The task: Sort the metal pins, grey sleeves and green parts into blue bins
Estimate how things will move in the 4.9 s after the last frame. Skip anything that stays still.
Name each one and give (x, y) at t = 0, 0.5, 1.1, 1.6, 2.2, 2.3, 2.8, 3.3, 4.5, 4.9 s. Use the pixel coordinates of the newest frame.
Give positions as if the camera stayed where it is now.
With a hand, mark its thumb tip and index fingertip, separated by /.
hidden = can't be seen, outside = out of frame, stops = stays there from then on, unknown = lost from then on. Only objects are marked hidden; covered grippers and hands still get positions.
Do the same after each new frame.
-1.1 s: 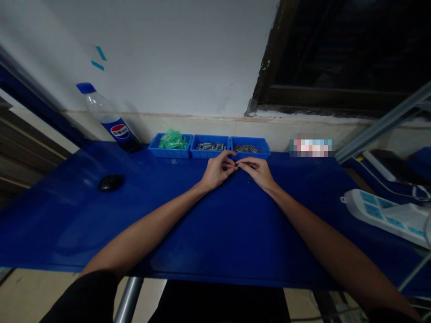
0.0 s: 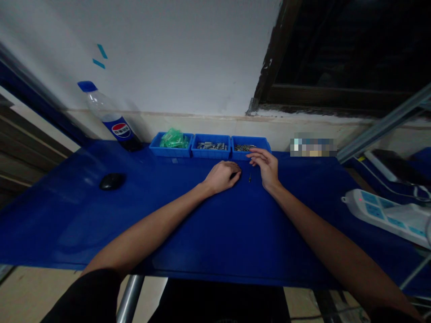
left hand: (240, 174)/(243, 175) (235, 167)/(240, 167) (235, 163)/(236, 158) (236, 164)/(235, 161) (231, 163)/(235, 161) (232, 166)/(238, 161) (233, 168)/(235, 168) (234, 168)/(236, 169) (237, 161)/(234, 160) (237, 166)/(240, 167)
right hand: (253, 158)/(251, 151) (252, 159)/(250, 152) (240, 164)/(238, 161) (239, 166)/(239, 163) (250, 159)/(247, 152) (251, 158)/(248, 153) (251, 158)/(248, 153) (251, 159)/(247, 154) (242, 164)/(242, 161) (250, 158)/(249, 145)

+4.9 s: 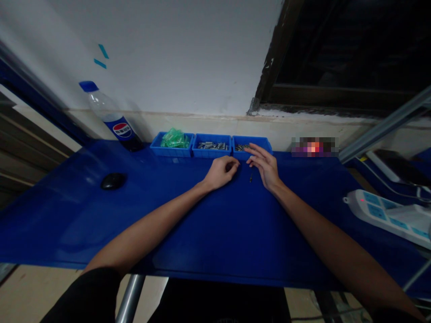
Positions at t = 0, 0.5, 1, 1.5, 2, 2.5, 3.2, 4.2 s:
metal pin: (251, 179) hidden hidden hidden (237, 165) (237, 165) (238, 166) hidden
left hand: (238, 165)/(240, 167) (251, 189)/(259, 182) (244, 181)/(249, 182) (237, 169)/(241, 167) (231, 163)/(237, 158) (232, 163)/(235, 158) (232, 163)/(236, 158) (238, 163)/(234, 166)
right hand: (251, 158)/(250, 145) (258, 155)/(254, 150) (259, 155)/(256, 150) (259, 155)/(254, 151) (247, 159)/(243, 157) (237, 169)/(236, 165) (241, 164)/(240, 164) (250, 156)/(251, 165)

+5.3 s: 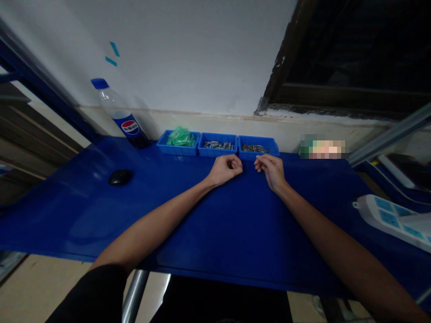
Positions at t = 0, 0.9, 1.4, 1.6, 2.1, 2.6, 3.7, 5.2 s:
bunch of grey sleeves: (218, 145) (218, 145) (218, 145) (218, 145) (220, 145) (222, 148) (221, 152) (216, 169)
left hand: (240, 171)/(242, 168) (235, 172)/(236, 172) (234, 171)/(236, 173) (225, 158)/(228, 157) (204, 152)/(210, 150) (205, 156)/(211, 159) (223, 166)/(232, 158) (224, 173)/(222, 172)
right hand: (257, 157)/(256, 165) (245, 167)/(244, 173) (246, 171)/(243, 171) (247, 170)/(245, 170) (232, 152)/(230, 149) (236, 151)/(234, 134) (234, 152)/(237, 145) (232, 157)/(238, 153)

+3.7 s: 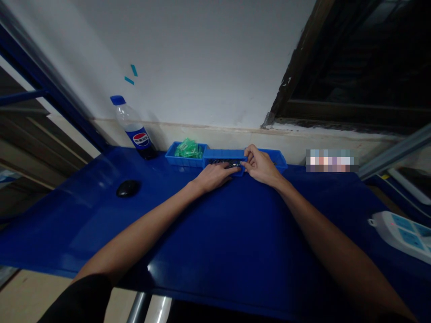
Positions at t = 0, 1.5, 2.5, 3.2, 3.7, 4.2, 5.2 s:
blue plastic bin: (224, 161) (227, 159) (229, 152) (229, 157) (235, 158) stops
blue plastic bin: (274, 161) (274, 161) (274, 161) (274, 161) (268, 159) (250, 149) (217, 163)
bunch of grey sleeves: (230, 165) (229, 183) stops
bunch of metal pins: hidden hidden hidden hidden hidden (241, 151) (218, 170)
left hand: (230, 178)/(239, 170) (232, 186)/(230, 184) (217, 164)/(222, 162) (217, 164)/(223, 165) (218, 164)/(224, 164) (239, 165)/(231, 136) (207, 167)/(215, 139)
right hand: (242, 164)/(245, 158) (241, 170)/(246, 165) (243, 151)/(250, 147) (252, 167)/(251, 161) (265, 169)/(266, 170) (245, 165)/(242, 167) (233, 180)/(245, 155)

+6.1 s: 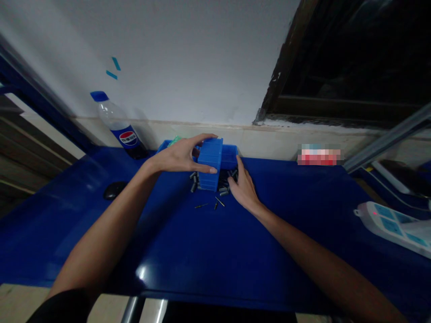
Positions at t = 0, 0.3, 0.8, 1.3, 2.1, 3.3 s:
blue plastic bin: (209, 163) (220, 162) (230, 162) (235, 155) (255, 152) (258, 158)
left hand: (214, 172)/(219, 139) (227, 175)/(231, 139) (238, 177)/(240, 140) (244, 167)/(240, 131) (220, 165)/(221, 160) (194, 191)/(197, 197)
right hand: (231, 178)/(237, 155) (235, 173)/(241, 153) (236, 173)/(234, 156) (229, 176)/(231, 176) (260, 162)/(255, 160) (211, 203)/(207, 197)

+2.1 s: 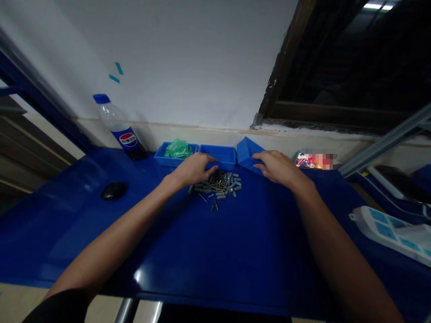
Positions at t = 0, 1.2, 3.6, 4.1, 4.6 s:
blue plastic bin: (174, 157) (174, 157) (222, 164) (196, 160) (172, 154)
bunch of green plastic parts: (178, 150) (178, 150) (226, 186) (199, 183) (199, 183)
left hand: (217, 167)/(219, 162) (191, 193)/(194, 199) (221, 183)/(219, 143) (200, 172)/(192, 147) (175, 153)/(166, 139)
right hand: (257, 166)/(252, 164) (207, 206)/(204, 199) unknown

